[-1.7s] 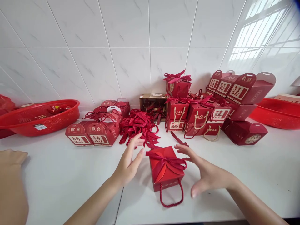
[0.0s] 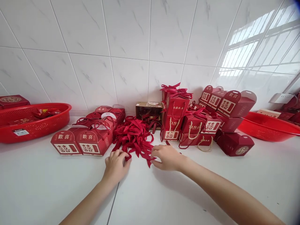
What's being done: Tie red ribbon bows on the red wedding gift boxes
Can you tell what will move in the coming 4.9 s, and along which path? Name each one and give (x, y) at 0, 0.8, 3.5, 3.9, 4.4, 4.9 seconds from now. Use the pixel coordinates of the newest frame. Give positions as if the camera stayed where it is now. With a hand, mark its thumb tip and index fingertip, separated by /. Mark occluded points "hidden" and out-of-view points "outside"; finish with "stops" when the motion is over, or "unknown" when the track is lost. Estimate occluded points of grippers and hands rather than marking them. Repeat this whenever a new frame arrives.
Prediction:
red gift box with printed rounded flaps: (94, 141) (94, 141) (99, 140) (118, 140) (148, 167) (149, 174)
red satin ribbon: (143, 153) (148, 158) hidden hidden hidden (193, 175)
left hand: (129, 158)/(128, 158) (140, 170)/(141, 172) (104, 141)/(85, 132) (121, 150)/(112, 131) (142, 197)/(140, 150) (132, 151)/(140, 151)
right hand: (153, 161)/(152, 162) (153, 143)/(151, 147) unknown

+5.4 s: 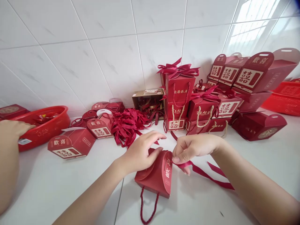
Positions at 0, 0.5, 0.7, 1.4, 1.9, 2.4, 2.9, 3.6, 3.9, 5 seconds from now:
red gift box with printed rounded flaps: (155, 173) (158, 178) (158, 178) (154, 173) (162, 172) (167, 179) (169, 178) (172, 197) (171, 195) (171, 186)
red satin ribbon: (206, 175) (194, 174) (197, 176) (190, 172) (184, 168) (187, 174) (163, 156) (172, 178) (171, 181) (170, 176)
left hand: (161, 146)/(166, 138) (159, 165)/(165, 167) (160, 163)/(163, 168) (146, 163)/(139, 164) (148, 148)/(151, 151) (152, 154)/(156, 155) (118, 139)/(113, 146) (157, 174)/(148, 185) (153, 174)/(140, 185) (135, 179)/(127, 191)
right hand: (175, 165)/(190, 178) (164, 166)/(181, 183) (164, 169)/(180, 182) unknown

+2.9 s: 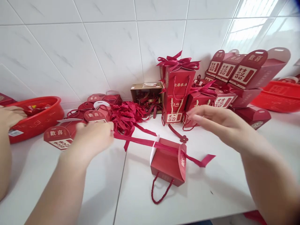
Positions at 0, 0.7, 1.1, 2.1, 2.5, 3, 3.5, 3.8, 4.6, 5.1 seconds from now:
red gift box with printed rounded flaps: (169, 162) (171, 178) (170, 177) (169, 172) (169, 173) (168, 173) (168, 173) (168, 173) (183, 222) outside
red satin ribbon: (162, 146) (171, 163) (170, 166) (168, 163) (168, 164) (167, 162) (165, 157) (164, 159) (182, 183) (184, 181)
left hand: (118, 130)/(113, 136) (158, 159)/(149, 169) (153, 160)/(141, 171) (136, 166)/(128, 178) (120, 166)/(112, 177) (134, 188)/(134, 198) (123, 171)/(126, 160) (90, 164)/(96, 154) (154, 86)/(165, 86) unknown
right hand: (191, 124)/(187, 124) (191, 163)/(193, 171) (189, 162)/(193, 173) (211, 152)/(215, 155) (216, 150)/(222, 154) (210, 163)/(217, 170) (195, 165)/(195, 167) (216, 150)/(215, 149) (210, 82)/(200, 111) (241, 61)/(215, 85)

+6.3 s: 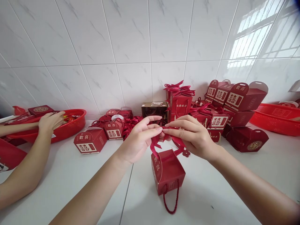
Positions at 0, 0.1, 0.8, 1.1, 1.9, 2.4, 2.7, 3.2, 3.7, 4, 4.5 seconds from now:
red gift box with printed rounded flaps: (168, 172) (168, 172) (168, 171) (167, 171) (170, 172) (171, 176) (175, 183) (175, 176) (172, 179) stops
red satin ribbon: (164, 134) (164, 134) (167, 161) (167, 160) (168, 165) (169, 167) (171, 165) (172, 163) (171, 163) (170, 166) (171, 168)
left hand: (161, 127)/(162, 118) (161, 126)/(162, 117) (123, 175)/(130, 168) (146, 162)/(147, 160) (160, 165)/(154, 165) (153, 178)/(152, 182) (169, 166)/(175, 172) (163, 170)/(174, 168) (166, 165)/(174, 170) (153, 161)/(157, 163) (160, 162)/(154, 169)
right hand: (176, 134)/(164, 133) (175, 134)/(163, 131) (205, 157)/(206, 164) (190, 151)/(185, 144) (177, 164)/(184, 161) (191, 161)/(198, 175) (173, 167)/(177, 175) (174, 170)/(175, 174) (174, 172)/(178, 172) (184, 171)/(188, 172) (185, 172)/(189, 174)

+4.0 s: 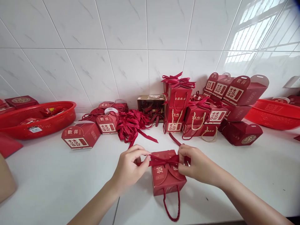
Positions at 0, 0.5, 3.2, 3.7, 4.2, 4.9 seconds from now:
red gift box with cartoon couple: hidden hidden hidden (75, 116) (75, 116) (107, 131)
left hand: (149, 157)/(152, 159) (155, 157)/(149, 165) unknown
right hand: (181, 167)/(185, 167) (182, 168)/(186, 170) (186, 85)/(192, 77) unknown

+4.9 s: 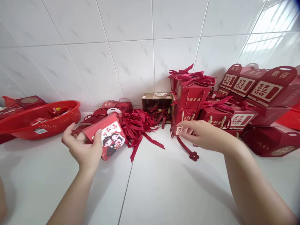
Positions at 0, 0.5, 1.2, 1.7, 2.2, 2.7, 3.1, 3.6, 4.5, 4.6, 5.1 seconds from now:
red gift box with cartoon couple: (107, 137) (151, 163) (152, 162) (158, 153) (166, 147) (166, 147) (166, 147) (160, 149) (186, 149) (186, 147) (189, 149)
dark red strap with flower end: (187, 148) (186, 148) (186, 148) (182, 141) (194, 119) (200, 141) (198, 129) (230, 114) (249, 178) (249, 182) (250, 168)
left hand: (101, 129)/(75, 123) (146, 152)/(145, 149) (145, 151)/(146, 153) (151, 142)/(151, 139) (177, 139)/(189, 131) (183, 150)/(197, 147) (175, 143)/(191, 148) (154, 142)/(155, 128) (179, 137)/(187, 132) (180, 139)/(186, 131) (187, 148)/(192, 138)
right hand: (180, 134)/(176, 132) (158, 148)/(160, 153) (194, 155)/(195, 156) (193, 144)/(195, 148) (204, 132)/(191, 132) (197, 144)/(196, 144) (199, 145)/(194, 150) (211, 127)/(212, 128) (195, 139)/(192, 142) (195, 139)/(192, 140) (196, 134)/(209, 124)

